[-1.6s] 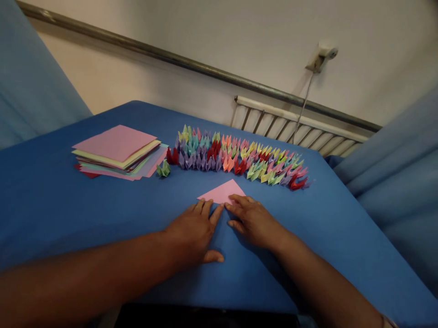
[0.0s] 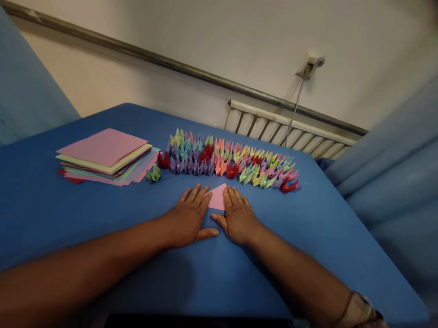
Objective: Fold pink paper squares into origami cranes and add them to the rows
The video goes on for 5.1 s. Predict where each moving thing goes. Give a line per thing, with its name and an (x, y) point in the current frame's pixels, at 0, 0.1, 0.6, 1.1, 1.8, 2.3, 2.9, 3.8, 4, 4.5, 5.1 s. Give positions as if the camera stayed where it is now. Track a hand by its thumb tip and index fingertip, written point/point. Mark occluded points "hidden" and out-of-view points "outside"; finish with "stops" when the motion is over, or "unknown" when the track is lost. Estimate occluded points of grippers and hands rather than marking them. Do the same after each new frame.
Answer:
pink origami paper sheet: (218, 198) (217, 198) (221, 197) (223, 191) (226, 213) (230, 196) (229, 214) (232, 207) (235, 203) (231, 212) (225, 197)
left hand: (219, 233)/(212, 196) (222, 229)/(214, 192) (219, 209)/(216, 186) (218, 196)/(215, 195) (215, 196)/(216, 179) (214, 189)/(206, 167) (216, 206)/(215, 205) (217, 212)/(225, 208) (216, 218)/(220, 219) (211, 218)/(215, 217) (213, 205)/(209, 200)
right hand: (212, 215)/(224, 191) (212, 215)/(224, 190) (227, 202)/(233, 188) (246, 188)/(243, 180) (237, 208)/(235, 196) (247, 193)/(248, 186) (248, 193)/(248, 188) (247, 193)/(254, 175) (250, 194)/(251, 180) (256, 217)/(243, 207) (240, 201)/(246, 199)

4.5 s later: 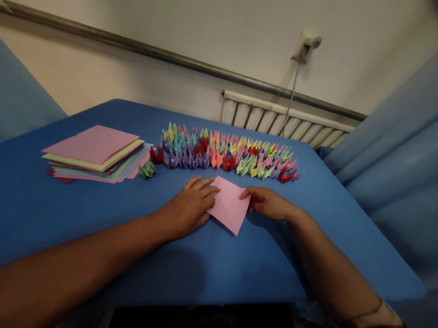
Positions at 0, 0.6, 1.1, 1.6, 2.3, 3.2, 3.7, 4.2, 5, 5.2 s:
pink origami paper sheet: (229, 204) (222, 190) (223, 193) (224, 196) (224, 205) (226, 198) (214, 187) (213, 189) (219, 190) (222, 191)
left hand: (208, 211)/(212, 211) (209, 199)/(205, 194) (206, 198)/(211, 183) (215, 196)/(213, 199) (218, 203)/(215, 205) (212, 197)/(214, 196) (207, 192)/(212, 180) (218, 243)/(213, 199) (220, 228)/(216, 190) (221, 228)/(216, 189)
right hand: (254, 208)/(240, 199) (238, 193)/(243, 191) (233, 200)/(242, 197) (228, 205)/(232, 203) (228, 200)/(234, 206) (233, 191)/(237, 194) (211, 226)/(212, 197) (211, 227)/(210, 199) (221, 226)/(230, 197) (233, 226)/(248, 200)

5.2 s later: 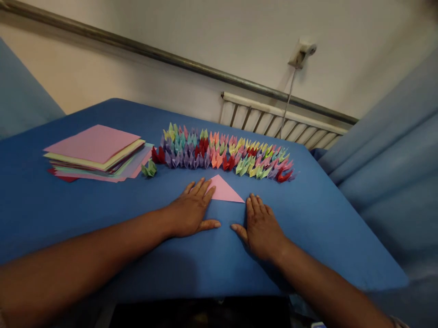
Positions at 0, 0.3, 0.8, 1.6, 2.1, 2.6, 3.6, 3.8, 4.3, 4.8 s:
left hand: (221, 225)/(216, 189) (218, 223)/(217, 189) (213, 215)/(204, 183) (211, 191)/(206, 192) (213, 183)/(210, 181) (213, 223)/(222, 185) (209, 192)/(206, 170) (208, 193)/(210, 172) (220, 231)/(221, 195) (211, 194)/(210, 182)
right hand: (232, 223)/(246, 199) (199, 205)/(210, 181) (216, 201)/(226, 183) (227, 194)/(232, 171) (230, 188)/(230, 179) (231, 198)/(228, 189) (233, 191)/(237, 180) (234, 193)/(239, 177) (211, 214)/(221, 189) (228, 192)/(236, 182)

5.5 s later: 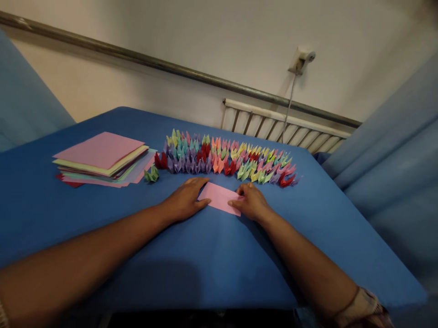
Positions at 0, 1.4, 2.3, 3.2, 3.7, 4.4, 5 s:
pink origami paper sheet: (221, 199) (222, 189) (222, 189) (215, 195) (217, 194) (219, 197) (215, 197)
left hand: (210, 200)/(211, 180) (212, 183)/(210, 190) (213, 185)/(209, 189) (205, 190)/(204, 185) (229, 232)/(220, 197) (219, 243)/(223, 206) (207, 228)/(196, 195)
right hand: (231, 202)/(237, 197) (234, 189)/(236, 192) (237, 186)/(238, 192) (203, 226)/(213, 195) (208, 227)/(211, 196) (231, 221)/(241, 200) (212, 217)/(221, 192)

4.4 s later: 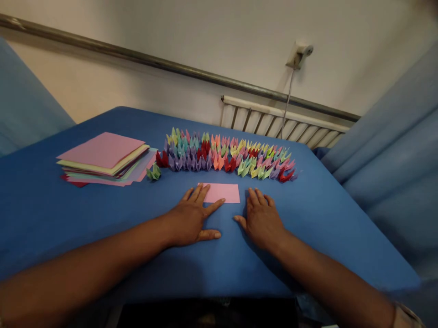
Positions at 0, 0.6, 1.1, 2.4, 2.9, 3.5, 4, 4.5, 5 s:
pink origami paper sheet: (220, 193) (215, 193) (221, 196) (222, 203) (214, 193) (214, 192) (212, 189) (214, 191) (214, 193)
left hand: (220, 236)/(223, 201) (209, 222)/(197, 192) (211, 199)/(215, 186) (201, 200)/(219, 201) (203, 200)/(206, 199) (201, 194)/(195, 187) (223, 232)/(224, 195) (213, 238)/(213, 198) (202, 228)/(195, 202)
right hand: (232, 216)/(240, 195) (213, 212)/(221, 188) (229, 194)/(231, 178) (232, 198)/(225, 181) (226, 226)/(220, 194) (229, 198)/(232, 191) (207, 225)/(209, 197) (213, 230)/(214, 201) (230, 214)/(232, 212)

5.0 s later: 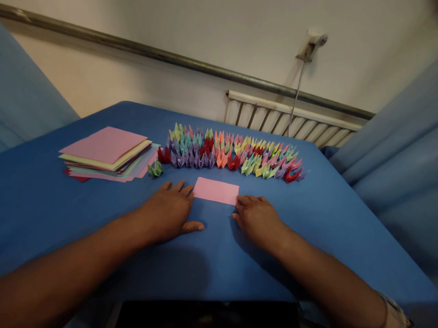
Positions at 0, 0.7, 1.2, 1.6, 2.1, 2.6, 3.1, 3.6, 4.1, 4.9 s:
pink origami paper sheet: (216, 191) (219, 189) (218, 189) (220, 184) (222, 189) (221, 187) (224, 181) (221, 178) (223, 187) (223, 197)
left hand: (204, 228)/(197, 200) (214, 197)/(211, 173) (212, 191)/(209, 169) (215, 188)/(214, 183) (217, 187)/(216, 190) (215, 185)/(211, 186) (214, 183)/(211, 184) (212, 182)/(211, 179) (216, 193)/(213, 196) (219, 197)/(218, 194)
right hand: (233, 214)/(235, 212) (222, 202)/(231, 189) (227, 199)/(231, 182) (233, 188)/(232, 185) (231, 189)/(228, 187) (232, 186)/(230, 189) (236, 185)/(235, 190) (234, 187)/(233, 188) (229, 193)/(228, 192) (220, 210)/(216, 194)

